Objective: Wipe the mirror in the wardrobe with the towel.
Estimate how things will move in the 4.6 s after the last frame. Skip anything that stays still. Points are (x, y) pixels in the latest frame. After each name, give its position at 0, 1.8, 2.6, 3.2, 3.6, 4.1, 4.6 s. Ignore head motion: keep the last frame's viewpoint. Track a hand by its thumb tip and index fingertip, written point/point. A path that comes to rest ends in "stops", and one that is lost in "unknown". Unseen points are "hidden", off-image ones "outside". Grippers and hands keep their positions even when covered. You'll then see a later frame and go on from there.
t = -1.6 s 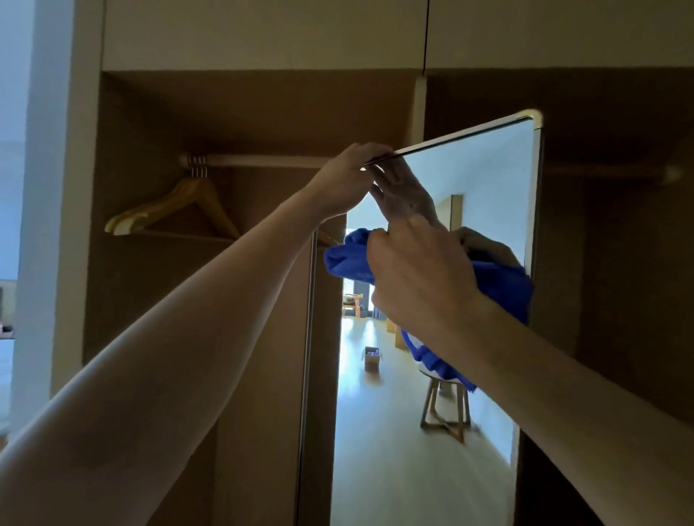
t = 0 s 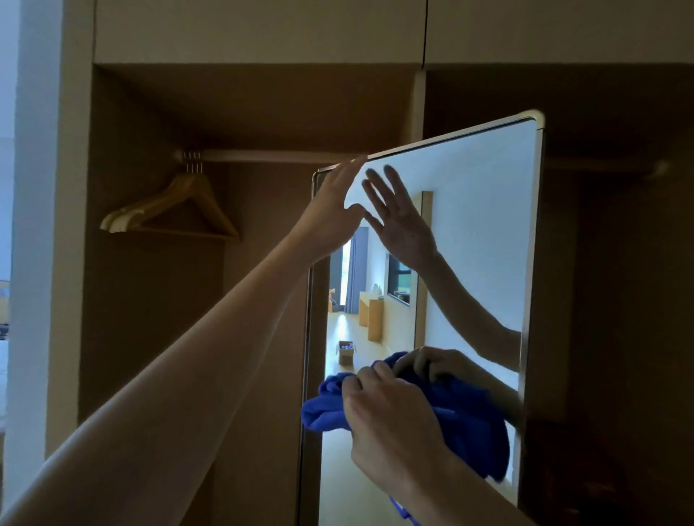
blue towel: (374, 418) outside outside outside (368, 476) (345, 441) (343, 465)
metal-framed mirror door: (421, 358) (434, 400) stops
left hand: (358, 207)/(363, 157) outside outside (348, 504)/(344, 507) (371, 456)/(355, 450) (346, 421)/(332, 418) (339, 443)/(327, 440)
right hand: (389, 203)/(401, 174) outside outside outside outside/(393, 511) outside/(414, 518) outside/(395, 471)

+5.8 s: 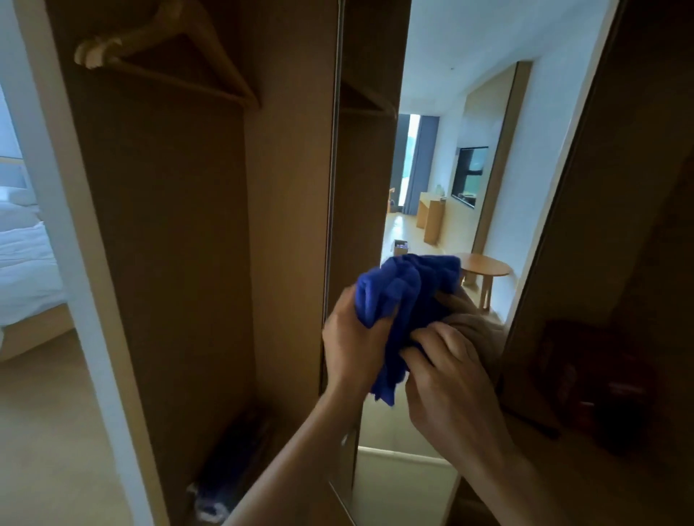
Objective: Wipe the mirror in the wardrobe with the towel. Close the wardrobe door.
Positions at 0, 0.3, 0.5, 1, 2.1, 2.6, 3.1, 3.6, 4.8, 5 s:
blue towel: (390, 314) (393, 339) (374, 330) (433, 366) (383, 523) (315, 501) (321, 478) (345, 432) (359, 380) (354, 386)
metal-framed mirror door: (436, 228) (436, 228) (436, 228) (428, 249) (404, 254) (374, 250) (372, 249) (383, 239) (381, 223) (378, 224)
left hand: (388, 299)/(383, 289) (394, 328)/(385, 312) (372, 311)/(364, 300) (433, 352)/(428, 347) (390, 477)/(379, 436) (334, 454)/(318, 410) (344, 430)/(332, 388) (362, 389)/(350, 352) (373, 349)/(364, 317) (368, 350)/(360, 321)
right hand: (412, 374)/(403, 364) (419, 374)/(406, 376) (441, 378)/(428, 370) (487, 388)/(495, 368) (414, 399)/(420, 374) (354, 385)/(363, 368) (361, 370)/(371, 360) (371, 341)/(375, 339) (380, 315)/(387, 338) (381, 315)/(385, 340)

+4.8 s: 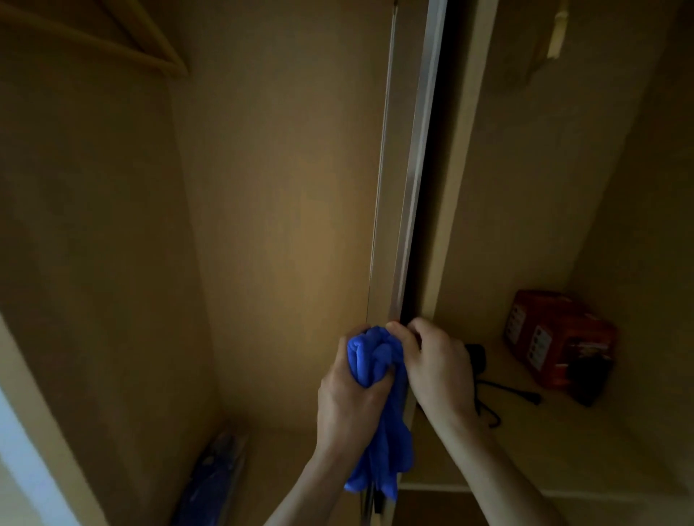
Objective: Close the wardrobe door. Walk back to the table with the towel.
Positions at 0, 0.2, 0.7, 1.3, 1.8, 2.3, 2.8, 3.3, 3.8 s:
blue towel: (383, 407) (381, 416) (383, 495) outside outside hidden hidden hidden hidden
metal-framed mirror door: (396, 217) (391, 218) (385, 233) (385, 233) (385, 233) hidden hidden hidden hidden
left hand: (389, 364)/(377, 331) (385, 367)/(375, 337) (382, 411)/(367, 405) outside/(453, 513) outside unknown
right hand: (395, 324)/(401, 347) (393, 324)/(399, 350) (390, 418)/(389, 382) outside/(474, 509) outside unknown

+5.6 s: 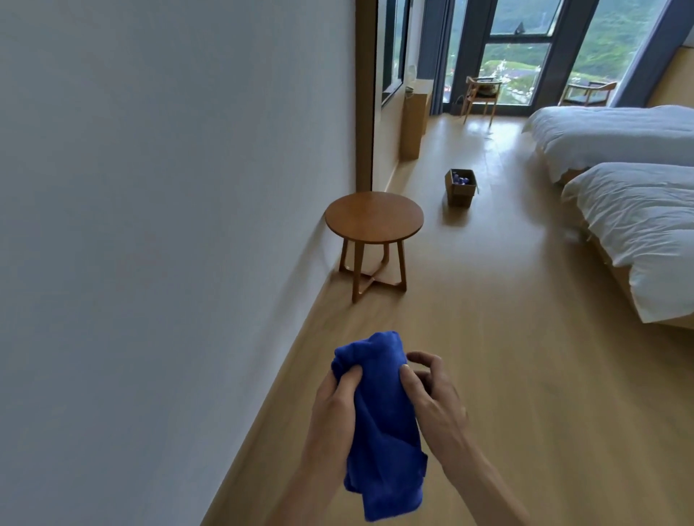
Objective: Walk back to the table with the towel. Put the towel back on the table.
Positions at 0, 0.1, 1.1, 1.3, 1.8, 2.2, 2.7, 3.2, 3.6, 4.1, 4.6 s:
blue towel: (383, 425) (396, 392) (414, 245) (419, 230) (447, 202) (443, 193) (424, 167) (415, 158) (410, 154) (394, 157) (382, 165)
left hand: (360, 366)/(367, 357) (370, 343)/(377, 334) (410, 214)/(409, 235) (416, 210)/(419, 222) (428, 215)/(425, 209) (441, 176)/(441, 191) (421, 150)/(424, 165) (405, 146)/(399, 157) (399, 146)/(399, 154) (375, 151)/(377, 156) (364, 164)/(364, 167)
right hand: (403, 366)/(401, 357) (411, 339)/(402, 343) (429, 217)/(423, 225) (435, 201)/(429, 209) (458, 168)/(446, 180) (451, 169)/(442, 180) (432, 145)/(422, 160) (417, 140)/(409, 156) (406, 140)/(406, 151) (391, 143)/(393, 149) (379, 156)/(378, 158)

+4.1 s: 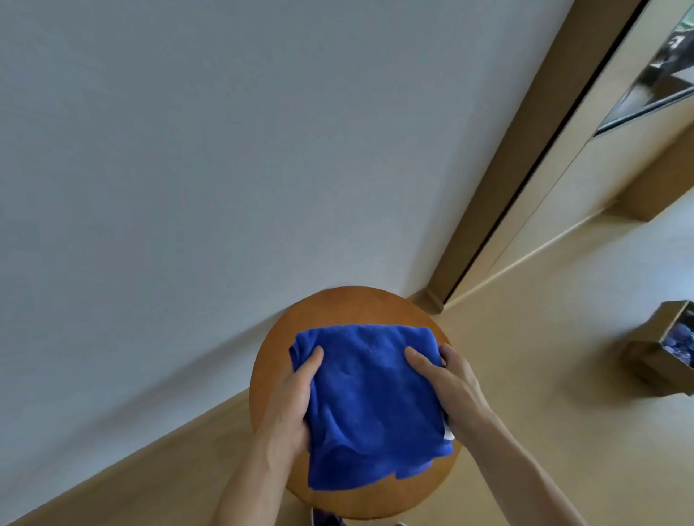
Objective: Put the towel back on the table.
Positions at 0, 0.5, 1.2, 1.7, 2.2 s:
blue towel: (372, 401) (352, 374) (385, 372) (358, 367) (356, 369)
left hand: (326, 346)/(340, 351) (300, 343)/(303, 343) (364, 374)/(353, 370) (329, 378)/(307, 359) (350, 384)/(325, 366)
right hand: (405, 349)/(411, 356) (375, 334)/(374, 331) (395, 350)/(389, 342) (372, 350)/(370, 337) (379, 358)/(371, 328)

